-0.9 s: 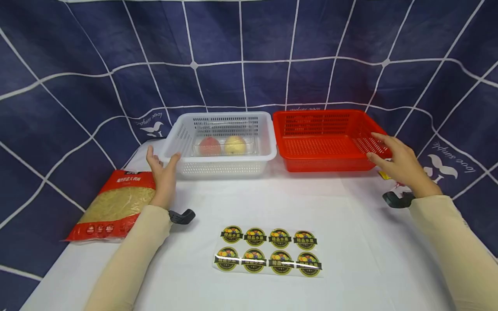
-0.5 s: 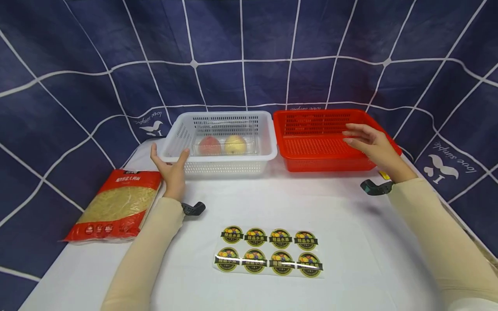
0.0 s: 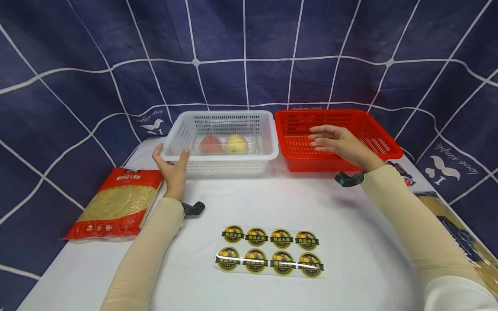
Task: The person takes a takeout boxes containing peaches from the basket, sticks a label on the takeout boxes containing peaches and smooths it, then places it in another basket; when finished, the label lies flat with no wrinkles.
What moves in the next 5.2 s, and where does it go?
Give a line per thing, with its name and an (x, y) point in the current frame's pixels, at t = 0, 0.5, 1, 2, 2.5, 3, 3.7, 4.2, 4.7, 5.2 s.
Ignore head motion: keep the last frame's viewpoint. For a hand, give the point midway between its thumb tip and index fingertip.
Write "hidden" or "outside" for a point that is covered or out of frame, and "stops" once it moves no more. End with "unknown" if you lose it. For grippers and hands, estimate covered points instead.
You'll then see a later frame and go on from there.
clear plastic takeout box with two peaches: (225, 139) (225, 139) (225, 139) (225, 139) (222, 140) (220, 137) (230, 130) (244, 122) (262, 126) (275, 147)
right hand: (312, 135) (283, 133) (262, 125) (250, 127) (241, 137) (241, 131) (250, 115) (273, 106) (299, 116) (314, 138)

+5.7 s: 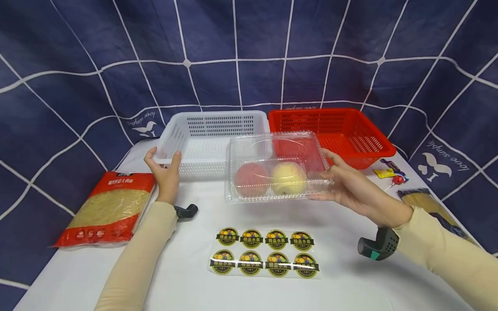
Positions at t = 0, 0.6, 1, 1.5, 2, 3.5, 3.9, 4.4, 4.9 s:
clear plastic takeout box with two peaches: (275, 168) (275, 197) (275, 191) stops
round black and gold fruit label sticker: (228, 236) (228, 236) (228, 236) (228, 236) (228, 236) (228, 236) (225, 247) (231, 252) (244, 252)
left hand: (160, 148) (160, 147) (160, 148) (160, 140) (202, 197) (213, 250) (214, 248) (211, 248) (218, 227)
right hand: (320, 161) (313, 192) (311, 188) (312, 184) (296, 190) (229, 243) (230, 247) (235, 252) (243, 249)

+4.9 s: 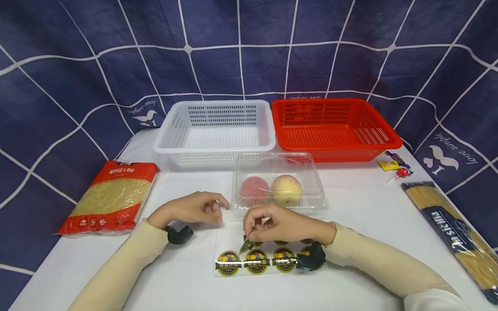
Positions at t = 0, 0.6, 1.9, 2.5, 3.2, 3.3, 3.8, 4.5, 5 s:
clear plastic takeout box with two peaches: (276, 182) (276, 182) (276, 183) (277, 183) (277, 186) (277, 186) (277, 186) (275, 191) (277, 164)
round black and gold fruit label sticker: (247, 244) (273, 179) (277, 171) (278, 171) (278, 174) (277, 173) (278, 174) (276, 177) (279, 147)
left hand: (220, 219) (227, 176) (238, 173) (237, 176) (234, 178) (235, 178) (235, 177) (230, 176) (227, 145)
right hand: (246, 240) (268, 175) (273, 165) (286, 165) (376, 113) (392, 111) (405, 132) (397, 137) (397, 137)

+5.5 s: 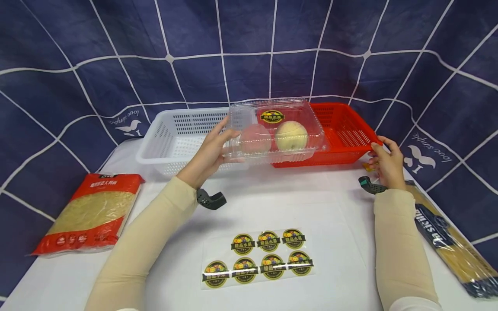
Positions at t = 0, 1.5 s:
clear plastic takeout box with two peaches: (274, 130) (310, 130)
round black and gold fruit label sticker: (272, 117) (312, 121)
left hand: (229, 123) (283, 119)

